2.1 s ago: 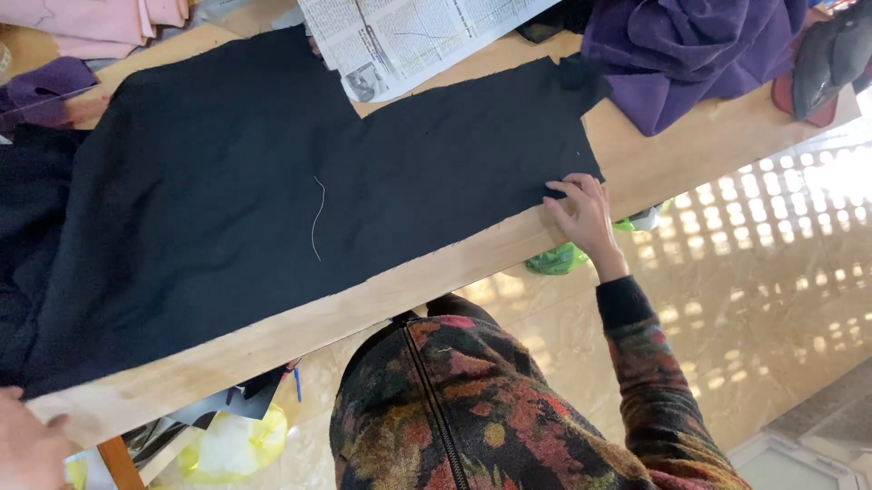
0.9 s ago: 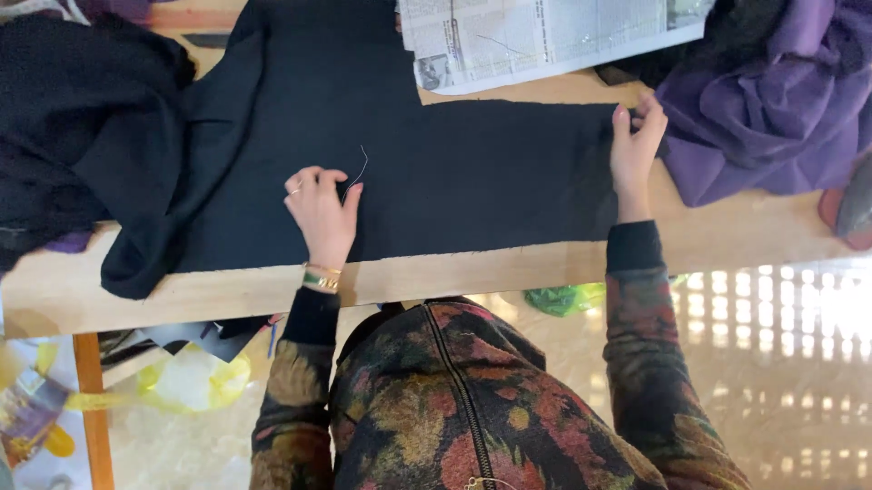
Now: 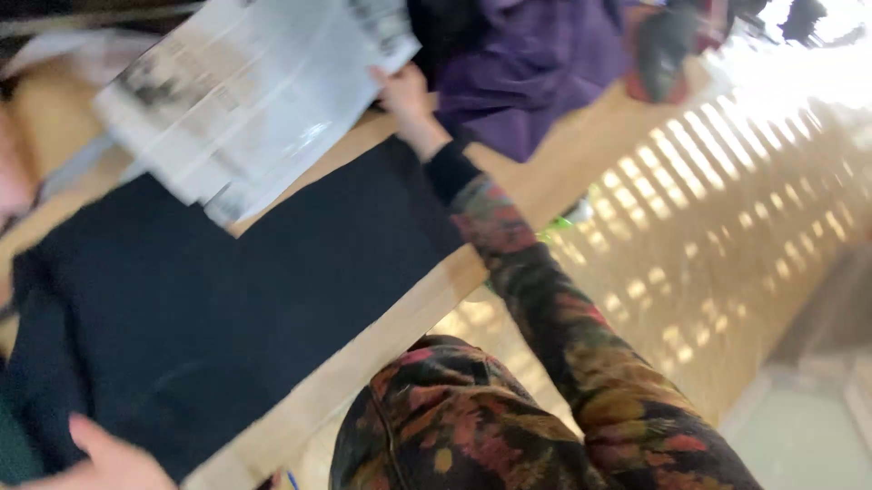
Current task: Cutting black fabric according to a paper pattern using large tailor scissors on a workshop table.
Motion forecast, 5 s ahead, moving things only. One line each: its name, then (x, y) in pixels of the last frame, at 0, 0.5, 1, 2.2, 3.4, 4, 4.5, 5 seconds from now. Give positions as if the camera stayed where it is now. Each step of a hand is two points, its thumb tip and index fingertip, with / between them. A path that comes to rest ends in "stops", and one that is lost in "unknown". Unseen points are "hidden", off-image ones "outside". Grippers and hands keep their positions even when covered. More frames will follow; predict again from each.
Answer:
black fabric piece: (184, 306) (184, 306) (184, 306) (184, 306) (184, 306) (184, 306) (184, 306) (123, 302)
newspaper pattern: (259, 95) (326, 27) (341, 152) (327, 267) (311, 273) stops
purple fabric: (531, 68) (531, 68) (531, 68) (531, 68) (525, 79) (537, 38) (536, 78) (536, 78)
right hand: (369, 67)/(377, 61) (317, 54)/(307, 14) (457, 182)/(429, 169) (467, 179)/(472, 187) (490, 118)/(480, 108) (497, 81)/(492, 78) (484, 104)/(480, 91) (466, 102)/(462, 94)

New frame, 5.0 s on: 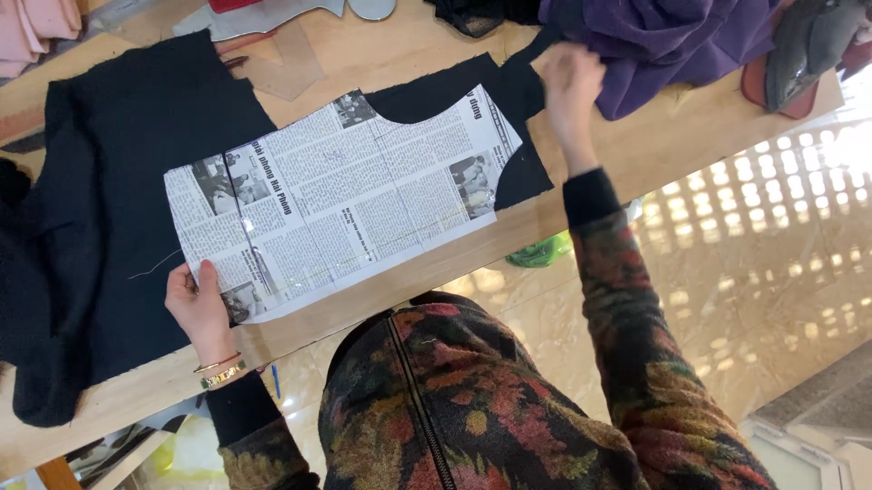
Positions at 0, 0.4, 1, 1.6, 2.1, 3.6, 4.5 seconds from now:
left hand: (204, 263)/(203, 261) (202, 264)/(202, 262) (204, 261)/(205, 263) (203, 256)/(194, 248) (230, 281)/(180, 258) (231, 296)/(186, 280) (228, 285)/(209, 295)
right hand: (555, 64)/(554, 54) (519, 115)/(521, 110) (497, 114)/(501, 123) (492, 85)/(490, 96) (525, 156)/(549, 137) (473, 212)/(508, 203) (518, 184)/(522, 170)

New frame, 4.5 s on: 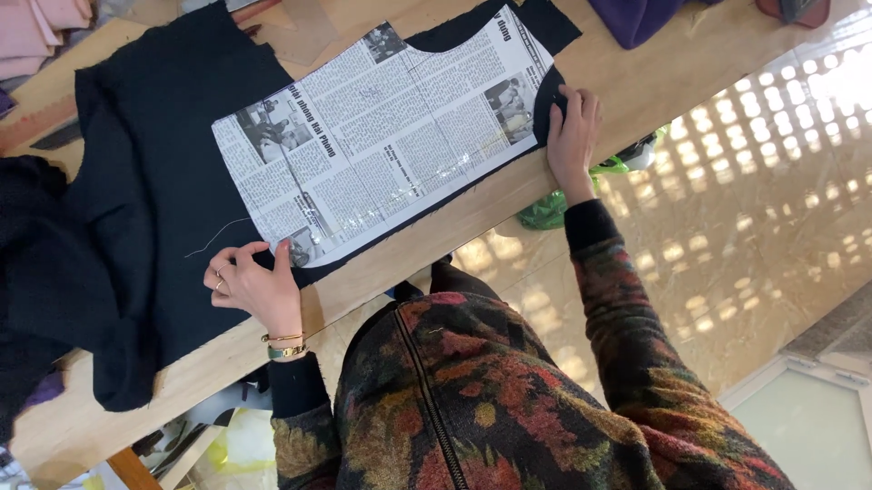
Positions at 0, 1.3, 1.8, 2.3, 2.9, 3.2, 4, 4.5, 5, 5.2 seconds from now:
left hand: (285, 240)/(269, 250) (272, 238)/(260, 247) (274, 237)/(247, 237) (278, 235)/(245, 232) (342, 214)/(318, 201) (394, 203)/(382, 191) (398, 231)/(383, 226) (383, 254)/(355, 249) (377, 256)/(352, 251) (374, 258)/(352, 253)
right hand: (558, 106)/(561, 90) (554, 101)/(560, 88) (556, 98)/(562, 88) (559, 95)/(562, 84) (562, 101)/(561, 87) (484, 165)/(484, 147) (456, 64)/(455, 57) (382, 47)/(376, 37) (329, 32)/(327, 30) (256, 3)/outside

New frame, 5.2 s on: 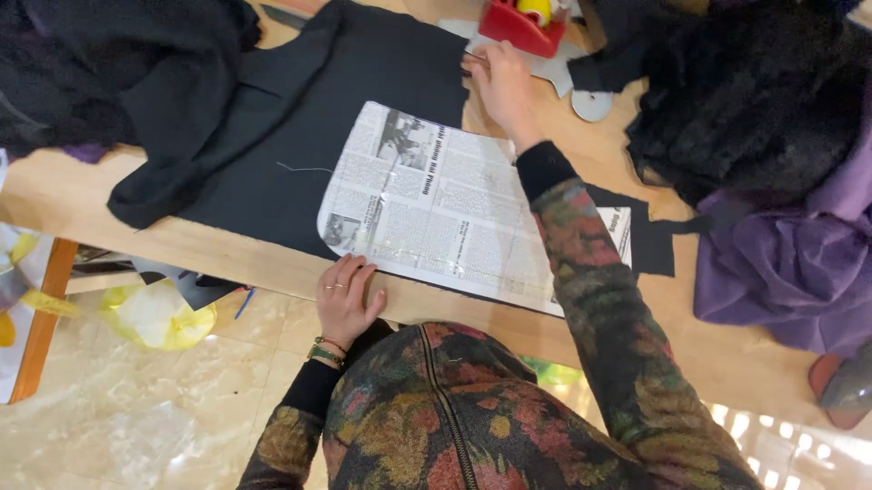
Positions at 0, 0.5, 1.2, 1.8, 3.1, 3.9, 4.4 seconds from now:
large tailor scissors: (283, 16) (283, 16) (407, 46) (653, 310) (553, 391) (565, 396) (567, 395)
left hand: (382, 285)/(372, 267) (380, 287)/(373, 266) (382, 285)/(373, 265) (433, 312)/(439, 289) (555, 329)/(565, 301) (556, 317)/(571, 301) (558, 317)/(571, 302)
right hand: (473, 61)/(475, 53) (423, 62)/(425, 68) (461, 71)/(467, 59) (614, 365)/(630, 368) (570, 421)/(538, 407) (582, 418)/(551, 408) (582, 417)/(554, 400)

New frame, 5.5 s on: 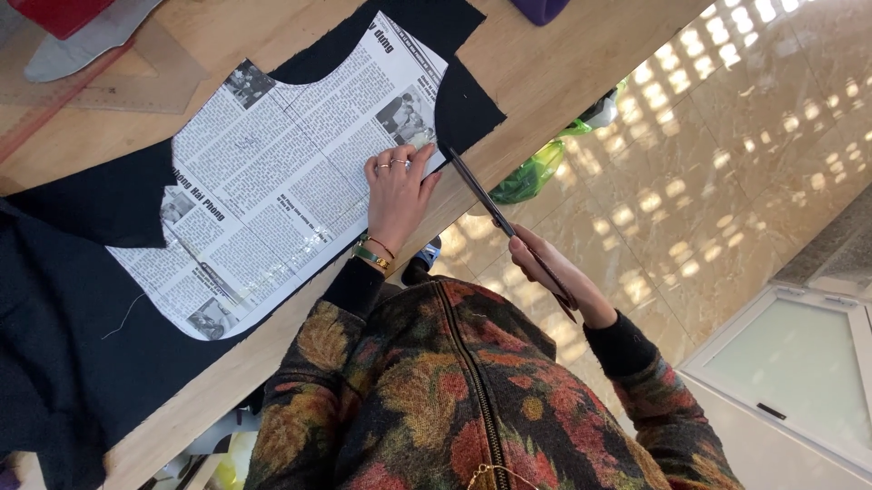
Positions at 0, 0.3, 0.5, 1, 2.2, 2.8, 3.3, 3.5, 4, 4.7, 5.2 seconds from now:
large tailor scissors: (500, 220) (499, 222) (502, 228) (479, 227) (439, 204) (428, 191) (425, 181) (424, 175) (416, 160) (418, 145) (421, 140)
left hand: (437, 173)/(432, 148) (436, 173)/(432, 148) (446, 175)/(433, 150) (439, 158)/(431, 149) (422, 153)/(421, 153) (422, 156)/(419, 156) (415, 149)/(419, 123) (414, 146)/(418, 116) (410, 143)/(419, 132) (408, 137)/(406, 147) (406, 136)/(403, 148)
right hand: (511, 235)/(493, 237) (506, 237)/(492, 237) (513, 235)/(496, 250) (497, 230)/(473, 246) (435, 215)/(432, 242) (427, 193)/(412, 219) (424, 186)/(401, 211) (420, 180)/(400, 204) (413, 164)/(395, 191) (412, 144)/(394, 175) (415, 138)/(395, 166)

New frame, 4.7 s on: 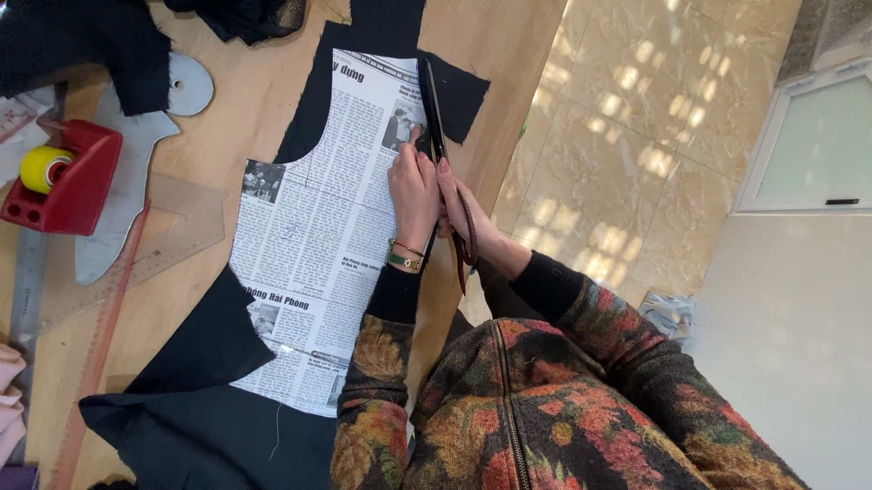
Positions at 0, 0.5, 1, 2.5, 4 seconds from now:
large tailor scissors: (440, 152) (439, 146) (439, 137) (512, 55) (501, 53)
left hand: (426, 151)/(427, 160) (426, 151)/(427, 162) (428, 150)/(429, 163) (429, 132)/(423, 140) (395, 85)/(381, 68)
right hand: (437, 155)/(430, 190) (437, 148)/(425, 182) (441, 137)/(424, 173) (527, 45)/(537, 80) (515, 39)/(504, 80)

